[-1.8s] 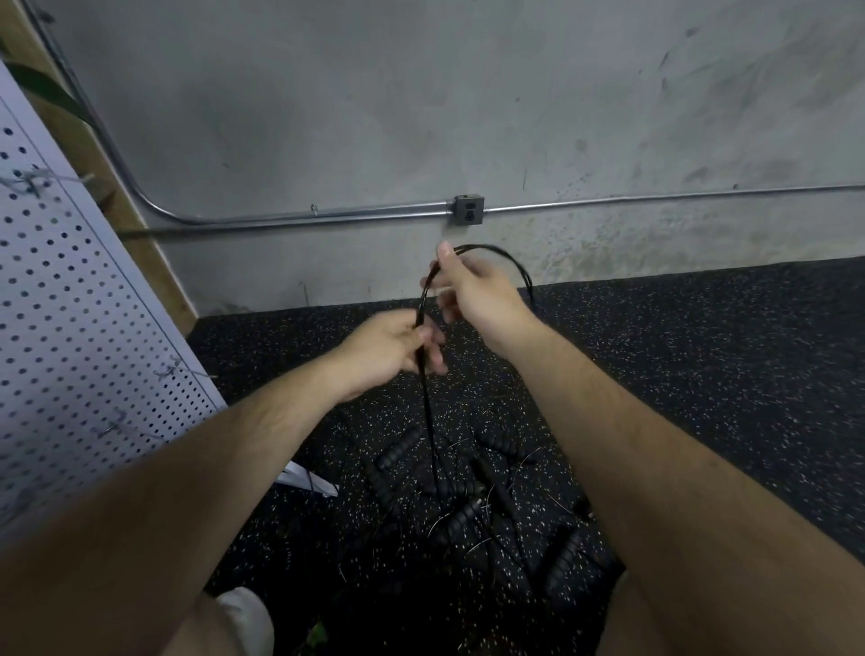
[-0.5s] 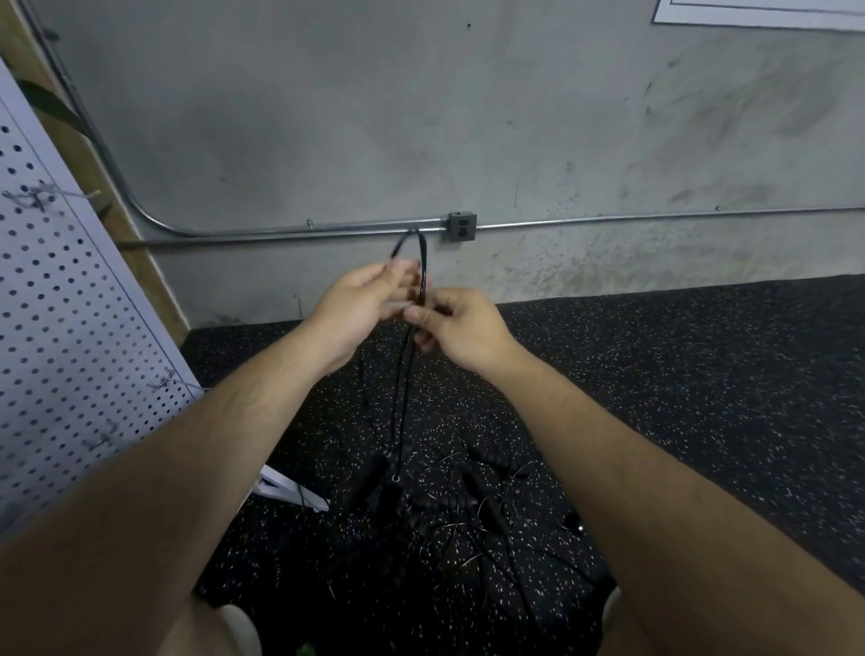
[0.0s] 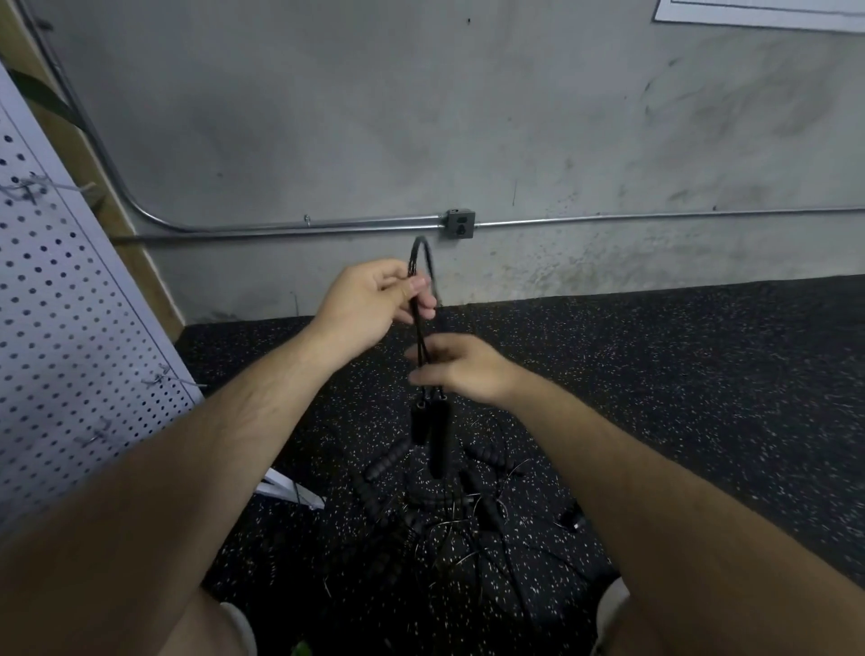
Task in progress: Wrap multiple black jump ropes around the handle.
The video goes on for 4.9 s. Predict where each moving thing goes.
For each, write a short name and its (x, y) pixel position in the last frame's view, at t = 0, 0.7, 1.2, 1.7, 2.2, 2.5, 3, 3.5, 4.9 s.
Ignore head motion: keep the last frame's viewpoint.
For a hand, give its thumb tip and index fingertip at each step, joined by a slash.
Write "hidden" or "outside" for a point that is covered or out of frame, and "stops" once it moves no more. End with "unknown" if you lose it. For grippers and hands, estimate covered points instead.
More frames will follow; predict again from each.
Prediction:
black jump rope with foam handles: (424, 365) (415, 370) (410, 347) (413, 358) (400, 337) (387, 329) (349, 288) (316, 279) (374, 354)
left hand: (415, 284)/(425, 292) (427, 331)/(439, 334) (402, 287)/(411, 303) (394, 386)/(409, 316) (365, 365)/(371, 318) (375, 357)/(370, 287) (349, 309)/(339, 265) (318, 298)/(316, 266) (374, 382)/(369, 321)
right hand: (415, 374)/(408, 364) (417, 285)/(419, 305) (389, 394)/(434, 333) (423, 391)/(418, 327) (405, 368)/(424, 318) (385, 355)/(401, 297) (303, 365)/(322, 324) (303, 353)/(303, 375) (411, 340)/(415, 342)

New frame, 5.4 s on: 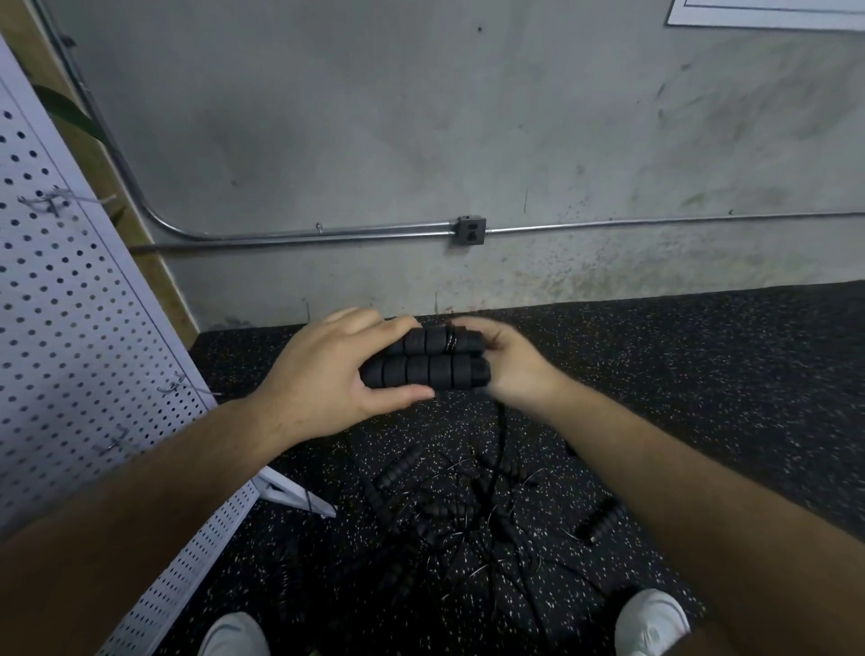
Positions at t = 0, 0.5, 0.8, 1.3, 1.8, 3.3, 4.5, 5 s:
black jump rope with foam handles: (424, 357) (389, 330) (403, 379) (452, 394) (398, 347) (418, 391) (424, 386) (468, 372)
left hand: (425, 393)/(418, 329) (388, 360)/(370, 305) (398, 405)/(389, 345) (442, 429)/(439, 349) (396, 375)/(385, 316) (404, 419)/(419, 356) (403, 413)/(419, 350) (435, 413)/(448, 340)
right hand: (448, 357)/(437, 352) (409, 369)/(410, 406) (451, 326)/(455, 332) (470, 338)/(465, 353) (407, 402)/(419, 432) (445, 367)/(452, 373) (447, 355)/(454, 355) (460, 387)/(465, 391)

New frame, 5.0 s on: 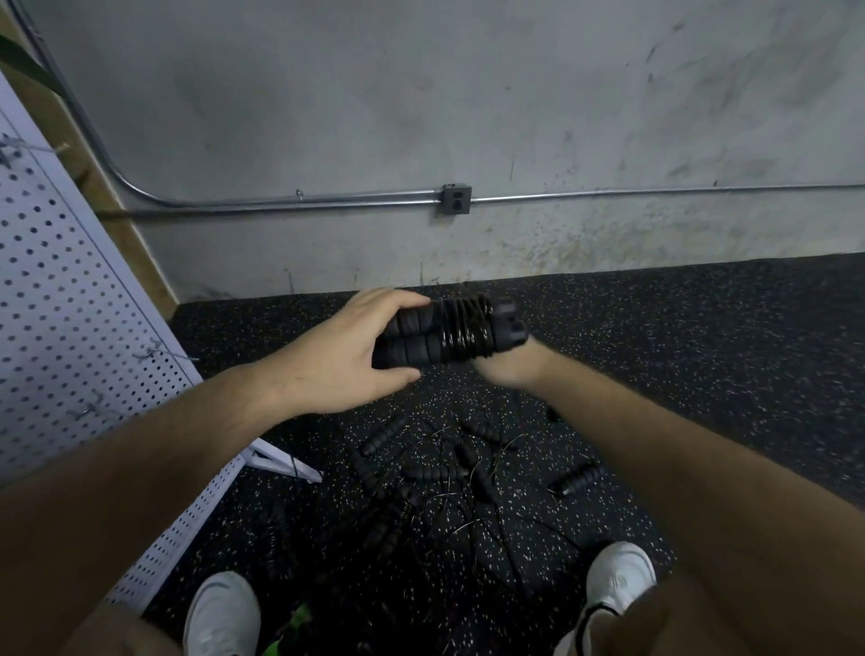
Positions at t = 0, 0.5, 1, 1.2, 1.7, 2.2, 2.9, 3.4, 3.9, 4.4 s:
black jump rope with foam handles: (446, 333) (389, 310) (451, 382) (457, 348) (414, 323) (478, 388) (383, 244) (387, 248) (375, 257) (385, 254)
left hand: (413, 372)/(426, 300) (364, 342)/(374, 282) (415, 405)/(441, 347) (422, 377)/(430, 317) (378, 348)/(387, 302) (433, 412)/(445, 357) (387, 286)/(356, 234) (390, 290)/(377, 218) (365, 286)/(370, 247) (391, 306)/(372, 249)
right hand: (439, 349)/(443, 352) (389, 359)/(402, 386) (453, 319)/(462, 324) (465, 334)/(473, 355) (388, 375)/(406, 405) (463, 326)/(461, 327) (377, 349)/(381, 304) (380, 323)/(393, 248) (448, 273)/(431, 233) (437, 299)/(426, 285)

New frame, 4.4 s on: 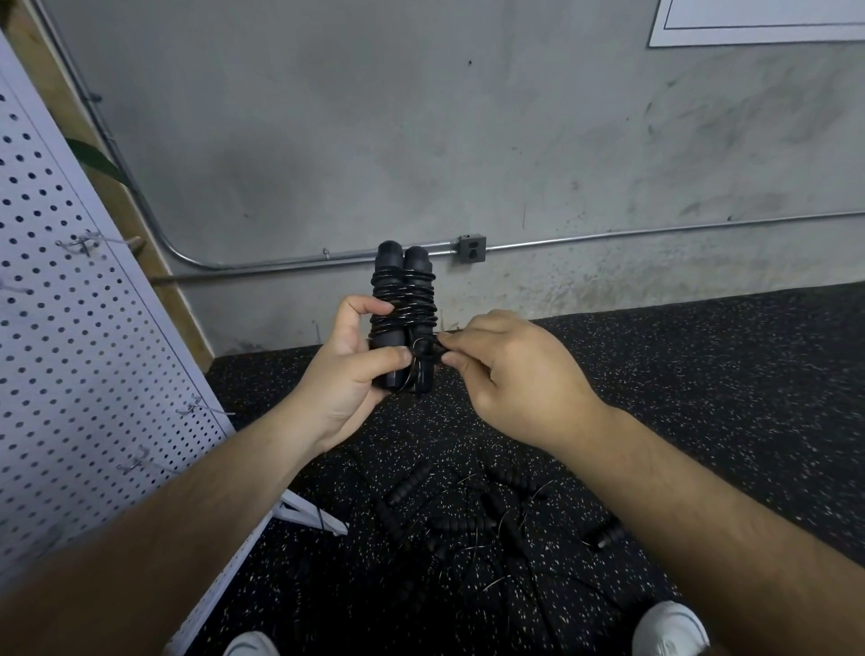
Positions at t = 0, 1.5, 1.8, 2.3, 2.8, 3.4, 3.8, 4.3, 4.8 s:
black jump rope with foam handles: (403, 315) (397, 325) (394, 326) (405, 331) (407, 333) (421, 343) (398, 332) (404, 339) (401, 393)
left hand: (410, 363)/(391, 312) (393, 381)/(390, 307) (392, 367)/(392, 306) (398, 375)/(404, 307) (405, 376)/(406, 308) (400, 376)/(417, 328) (389, 368)/(396, 309) (388, 379)/(403, 318) (393, 394)/(397, 363)
right hand: (452, 354)/(441, 341) (420, 364)/(412, 367) (418, 381)/(412, 378) (432, 359)/(424, 354) (438, 357)/(423, 353) (440, 371)/(429, 365) (427, 358)/(425, 351) (421, 369)/(418, 367) (400, 378)/(391, 353)

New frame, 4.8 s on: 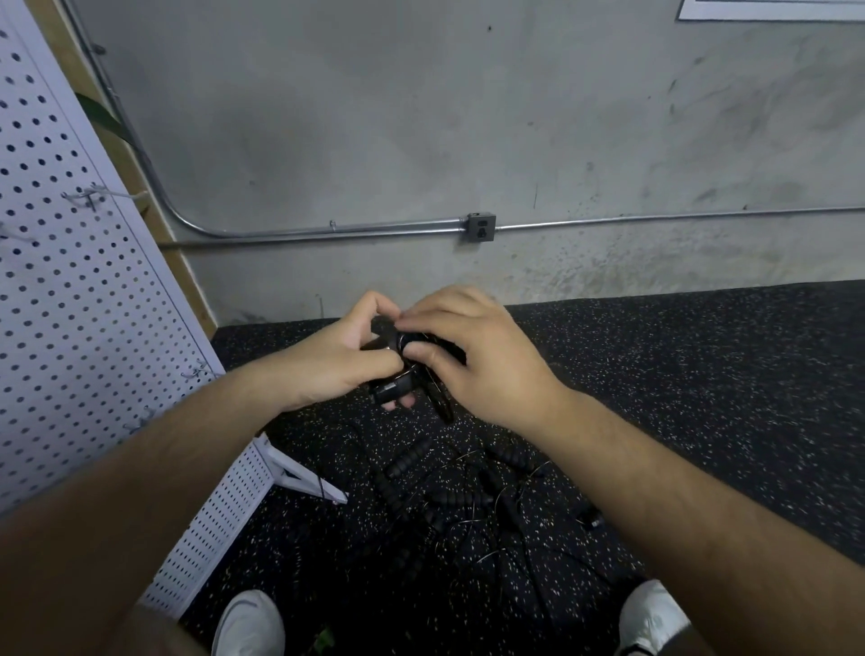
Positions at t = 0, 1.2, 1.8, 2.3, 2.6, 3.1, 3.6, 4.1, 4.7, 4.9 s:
black jump rope with foam handles: (411, 363) (401, 370) (349, 430) (357, 625) outside (419, 569) (423, 553) (438, 594) hidden hidden
left hand: (403, 363)/(407, 333) (371, 351)/(387, 338) (335, 411)/(333, 378) (353, 607)/(357, 588) outside (411, 568)/(409, 569) (422, 564)/(403, 536) (440, 625)/(425, 591) (407, 576)/(407, 565) (382, 555)/(371, 539)
right hand: (411, 346)/(403, 321) (408, 367)/(417, 316) (348, 455)/(353, 390) outside/(364, 594) outside (428, 590)/(429, 578) (430, 563)/(429, 543) (426, 594)/(441, 576) (423, 602)/(423, 601) (403, 587)/(402, 570)

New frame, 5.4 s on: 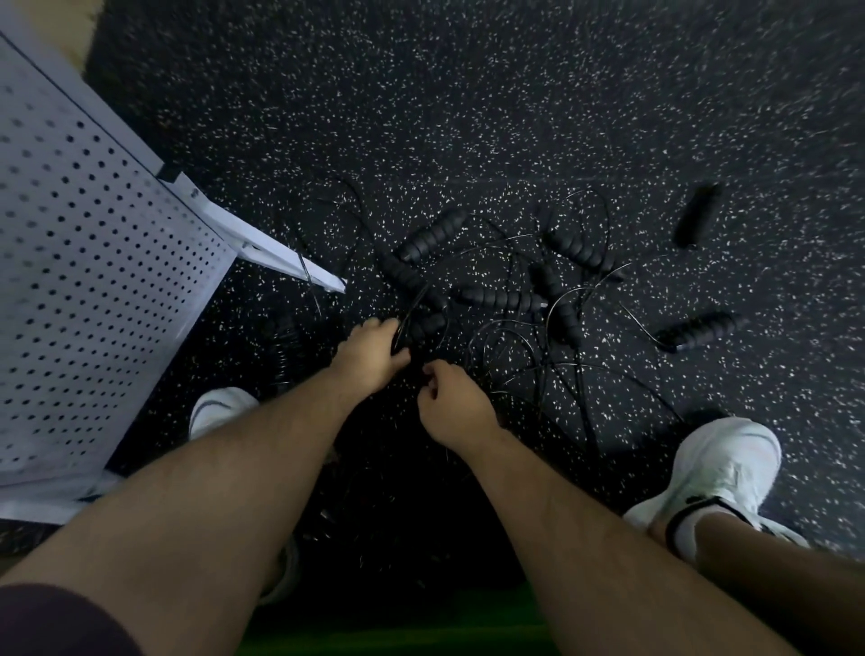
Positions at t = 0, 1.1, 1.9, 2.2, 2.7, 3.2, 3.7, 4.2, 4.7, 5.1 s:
black jump rope with ribbed handles: (431, 237) (527, 238) (519, 302) (538, 346) (529, 342) (499, 323) (538, 452) stops
right hand: (425, 387)/(425, 366) outside outside outside unknown

